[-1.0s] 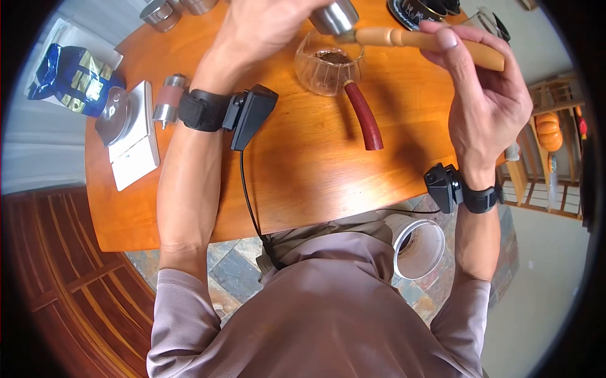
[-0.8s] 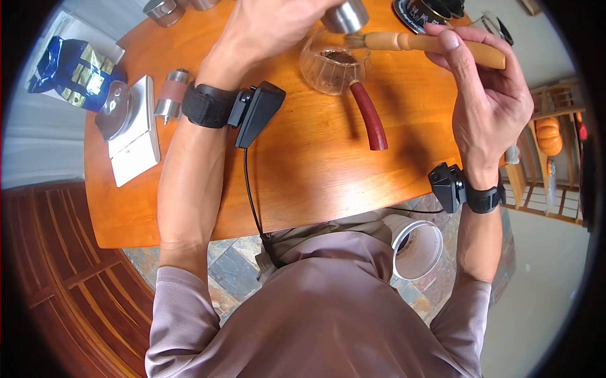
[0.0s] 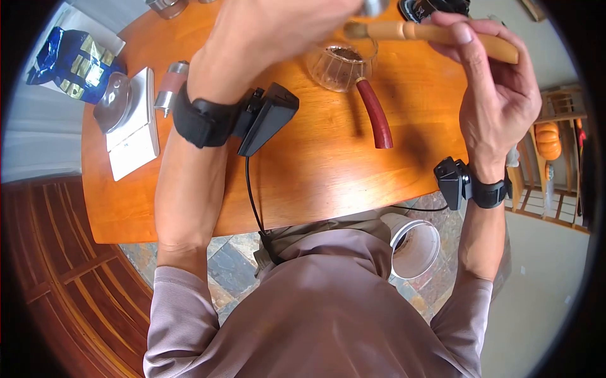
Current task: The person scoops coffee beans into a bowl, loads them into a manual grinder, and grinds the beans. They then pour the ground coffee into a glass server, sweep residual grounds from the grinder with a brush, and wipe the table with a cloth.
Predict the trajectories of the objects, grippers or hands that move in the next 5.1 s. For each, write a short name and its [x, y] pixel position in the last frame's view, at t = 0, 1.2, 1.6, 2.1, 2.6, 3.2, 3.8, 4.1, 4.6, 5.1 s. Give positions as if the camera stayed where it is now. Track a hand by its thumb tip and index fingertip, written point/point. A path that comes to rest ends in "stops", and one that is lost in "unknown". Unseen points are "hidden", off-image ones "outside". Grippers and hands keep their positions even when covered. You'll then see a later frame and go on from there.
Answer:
stainless steel grinder cup: [371, 6] outside outside outside outside outside outside outside outside outside
wooden-handled brush: [428, 33] [447, 66] [488, 58] outside outside outside stops
glass server with red handle: [341, 61] [341, 61] [341, 61] [341, 61] [341, 61] [341, 61] [340, 23] outside stops
gray cloth: [512, 157] [512, 157] [512, 157] [512, 157] [512, 157] [512, 157] [512, 157] [512, 157] [515, 127] [480, 88]
right hand: [465, 34]/[465, 17] [462, 86]/[481, 82] [532, 102]/[532, 94] [521, 13]/[512, 12] outside [424, 40]/[422, 46] [375, 52]/[378, 70] [415, 23]/[406, 36] [509, 136]/[520, 125] [484, 106]/[485, 99]

